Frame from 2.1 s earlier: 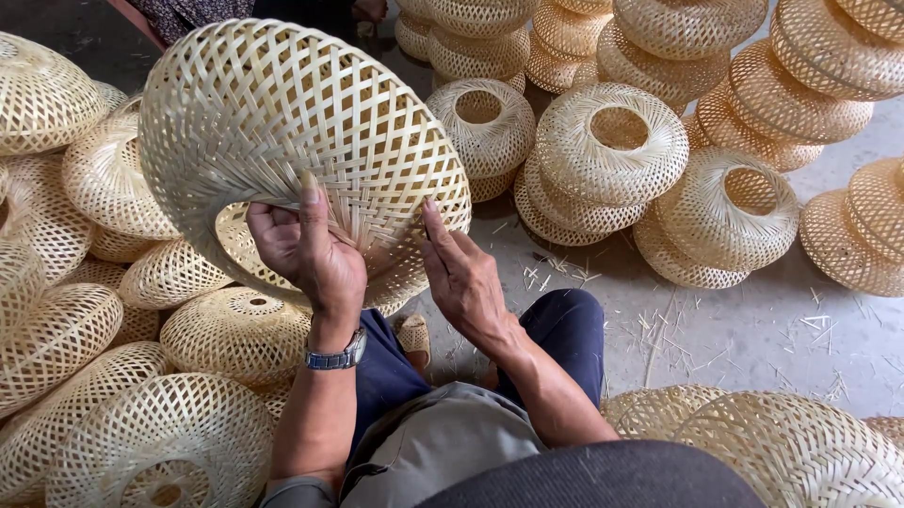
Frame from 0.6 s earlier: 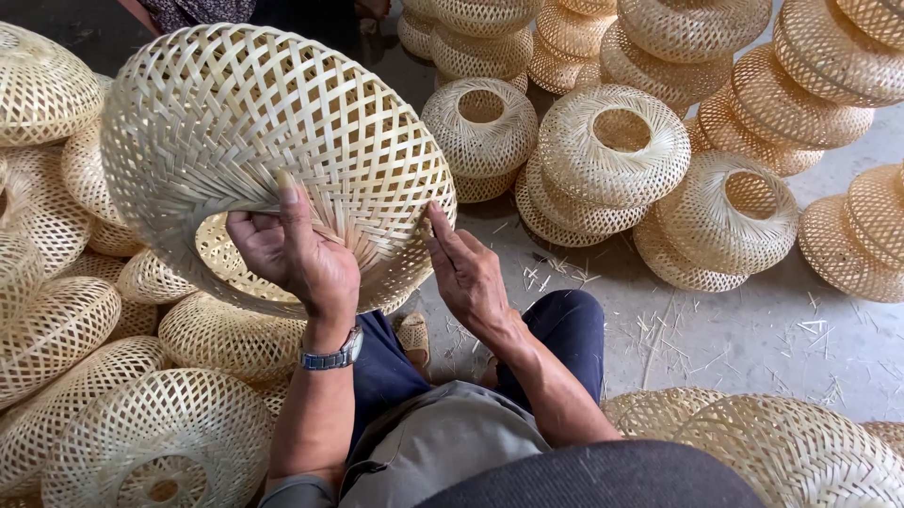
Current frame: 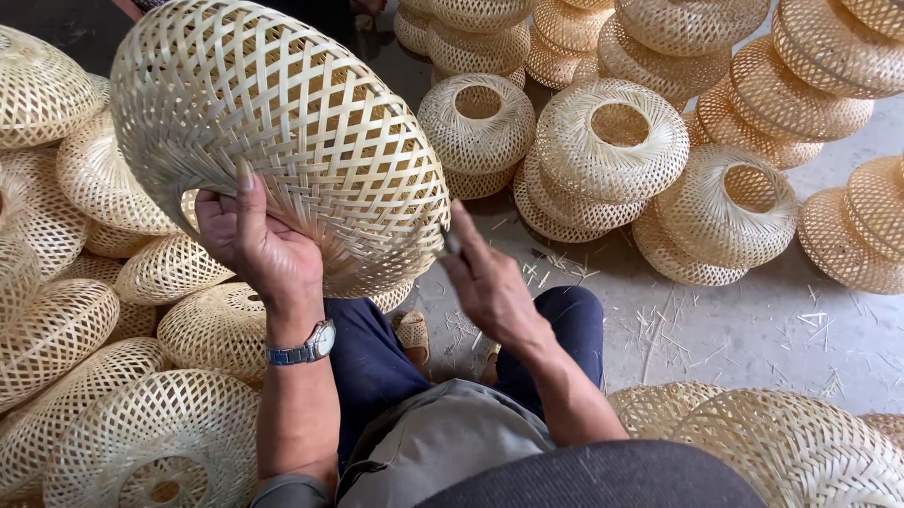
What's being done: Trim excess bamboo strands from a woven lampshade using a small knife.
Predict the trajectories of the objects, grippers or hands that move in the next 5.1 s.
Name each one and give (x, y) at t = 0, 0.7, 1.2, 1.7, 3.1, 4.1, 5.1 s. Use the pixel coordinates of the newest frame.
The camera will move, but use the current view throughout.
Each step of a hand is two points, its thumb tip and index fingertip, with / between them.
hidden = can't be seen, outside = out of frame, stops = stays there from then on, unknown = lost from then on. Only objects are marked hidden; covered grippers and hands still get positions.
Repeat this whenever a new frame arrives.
woven bamboo lampshade: (280, 148) (285, 162) (307, 156) (307, 154) (309, 163) (304, 155) (319, 158)
small knife with wooden handle: (455, 248) (497, 272) (526, 288) (459, 258) (462, 263) hidden (556, 252)
left hand: (245, 173)/(229, 169) (258, 171)/(237, 160) (246, 163)/(238, 149) (251, 168)/(238, 148) (241, 142)/(236, 129) (292, 137)/(273, 124) (332, 135)/(317, 116)
right hand: (445, 261)/(457, 202) (437, 260)/(427, 218) (501, 232)/(517, 188) (445, 267)/(464, 201) (458, 275)/(458, 228) (476, 246)/(471, 203) (461, 254)/(411, 233)

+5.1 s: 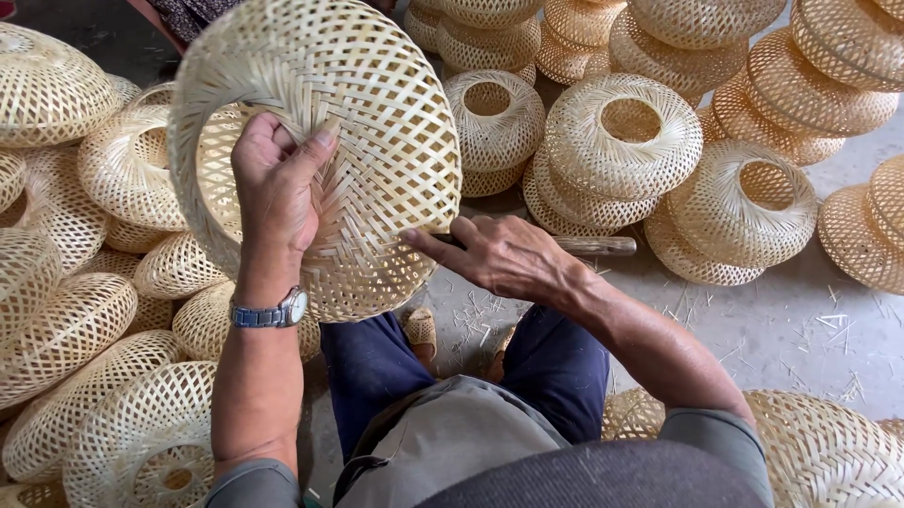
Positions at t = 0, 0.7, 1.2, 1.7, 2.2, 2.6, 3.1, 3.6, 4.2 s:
woven bamboo lampshade: (315, 152) (330, 162) (317, 135) (344, 135) (316, 122) (324, 128) (324, 133) (319, 126) (266, 114)
small knife with wooden handle: (554, 244) (567, 263) (538, 298) (516, 325) (452, 241) (489, 260) (526, 279) (458, 237) hidden
left hand: (327, 129)/(312, 110) (345, 136)/(335, 112) (315, 140)/(302, 115) (307, 115)/(302, 109) (305, 132)/(297, 131) (314, 138)/(305, 139) (285, 134)/(282, 135) (287, 138)/(282, 137) (293, 149)/(275, 143)
right hand: (458, 247)/(407, 226) (468, 258)/(423, 217) (486, 241)/(477, 201) (492, 260)/(490, 224) (438, 247)/(461, 181) (437, 231)/(442, 181) (530, 199)/(543, 163) (443, 245)/(464, 173) (438, 230)/(437, 178)

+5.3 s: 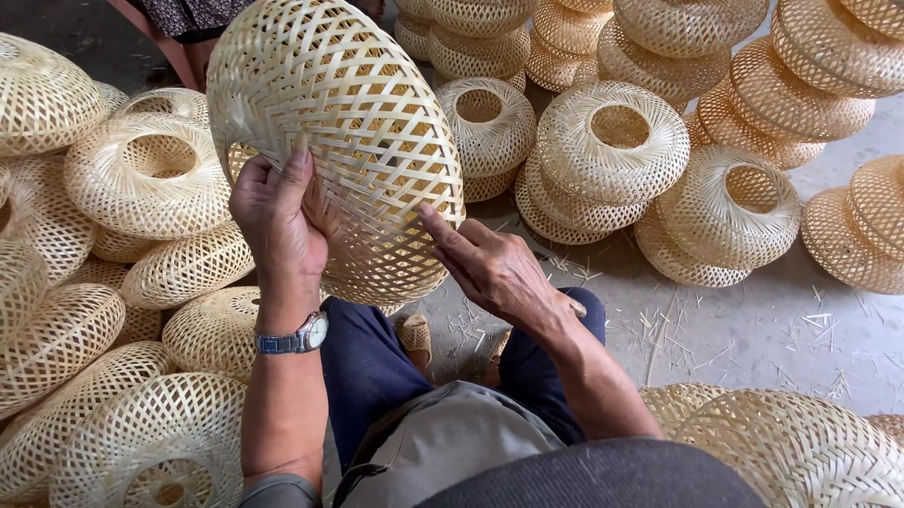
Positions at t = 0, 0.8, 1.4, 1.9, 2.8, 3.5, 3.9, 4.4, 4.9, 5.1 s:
woven bamboo lampshade: (336, 148) (353, 153) (343, 133) (351, 138) (362, 151) (333, 146) (324, 145) (307, 142) (305, 150) (312, 153)
small knife with wooden handle: (523, 279) (480, 240) (470, 247) (462, 253) (520, 315) (467, 249) (468, 259) (483, 247) (466, 232) (457, 236)
left hand: (296, 152)/(292, 149) (304, 141)/(305, 141) (285, 136)/(294, 145) (290, 141)/(298, 158) (284, 150)/(298, 160) (306, 175)/(302, 172) (317, 185)/(311, 190) (335, 192)/(322, 197) (358, 201)/(340, 200) (357, 202)/(339, 195)
right hand: (437, 256)/(424, 206) (473, 249)/(475, 200) (488, 238)/(497, 195) (454, 267)/(476, 197) (482, 258)/(491, 209) (431, 252)/(445, 216) (433, 261)/(447, 233) (451, 237)/(462, 205) (435, 234)/(454, 210) (436, 237)/(449, 212)

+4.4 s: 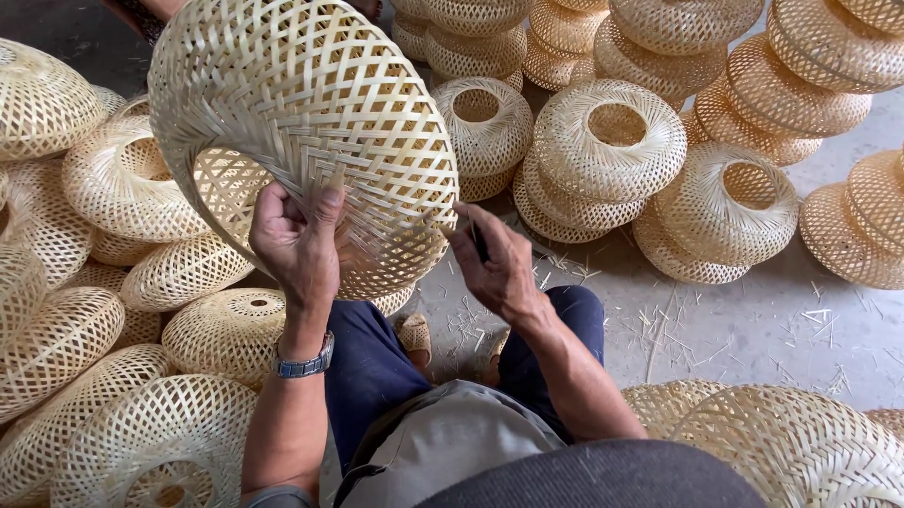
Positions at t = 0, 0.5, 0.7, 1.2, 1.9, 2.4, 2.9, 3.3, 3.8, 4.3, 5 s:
woven bamboo lampshade: (304, 141) (302, 149) (309, 152) (312, 147) (327, 122) (357, 156) (349, 156) (331, 139) (337, 132) (314, 116) (313, 127)
small knife with wooden handle: (480, 246) (463, 230) (455, 235) (495, 261) (492, 324) (478, 261) (472, 266) (494, 250) (495, 243) (499, 263) (494, 326)
left hand: (332, 192)/(319, 196) (356, 200)/(337, 200) (355, 201)/(337, 194) (346, 195)/(330, 187) (276, 163)/(284, 157) (328, 167)/(324, 158) (329, 173)/(318, 171) (332, 182)/(320, 181) (318, 188)/(313, 189) (337, 222)/(328, 219) (332, 158)/(314, 153)
right hand: (449, 235)/(459, 204) (433, 233)/(451, 208) (434, 235)/(446, 211) (464, 224)/(479, 193) (481, 256)/(463, 245) (445, 258)/(455, 225) (442, 260)/(450, 230) (453, 237)/(466, 209) (445, 240)/(464, 202) (449, 265)/(484, 164) (492, 260)/(478, 256)

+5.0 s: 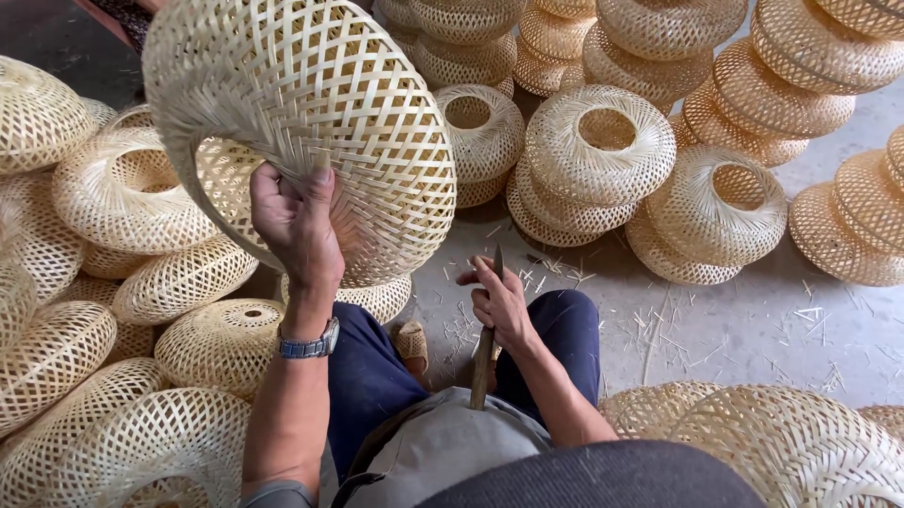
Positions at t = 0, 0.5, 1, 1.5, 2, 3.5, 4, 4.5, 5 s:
woven bamboo lampshade: (301, 137) (328, 144) (338, 157) (349, 149) (342, 140) (341, 138) (345, 138) (345, 143) (326, 160)
small knife with wooden handle: (487, 330) (500, 286) (470, 252) (486, 243) (492, 255) (499, 223) (484, 235) (480, 243) (535, 246)
left hand: (320, 167)/(302, 162) (315, 187)/(303, 168) (329, 200)/(317, 185) (304, 169)/(302, 163) (296, 148)/(292, 153) (325, 180)/(309, 164) (328, 189)/(310, 168) (324, 187)/(309, 167) (307, 186)/(295, 172)
right hand: (484, 264)/(470, 260) (474, 248)/(477, 227) (435, 252)/(446, 219) (433, 259)/(465, 193) (462, 241)/(478, 196) (443, 225)/(461, 192) (437, 239)/(452, 197) (431, 256)/(444, 203) (461, 246)/(472, 174)

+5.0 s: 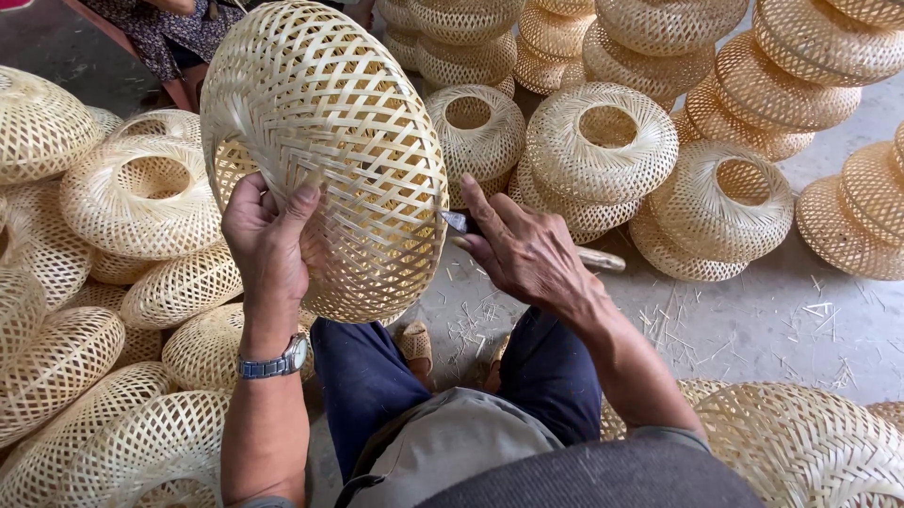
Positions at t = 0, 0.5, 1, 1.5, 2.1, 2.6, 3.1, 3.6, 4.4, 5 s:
woven bamboo lampshade: (325, 161) (338, 174) (331, 175) (333, 173) (357, 234) (351, 243) (350, 242) (346, 224) (307, 173) (301, 171)
small knife with wooden handle: (534, 243) (562, 247) (568, 247) (467, 252) (485, 292) (479, 296) (479, 295) (455, 272) (447, 263) (451, 253)
left hand: (307, 187)/(294, 173) (314, 189)/(306, 172) (317, 193)/(307, 174) (348, 226)/(331, 219) (319, 280)/(325, 257) (295, 246)/(318, 212) (320, 263)/(317, 247) (288, 212)/(295, 200) (285, 197)/(270, 191) (282, 197)/(263, 189)
right hand: (460, 244)/(469, 172) (474, 231)/(424, 206) (495, 222)/(481, 183) (429, 291)/(475, 184) (423, 296)/(458, 208) (422, 306)/(455, 217) (424, 305)/(456, 219) (424, 306)/(457, 224) (434, 272)/(452, 211) (440, 267)/(461, 207)

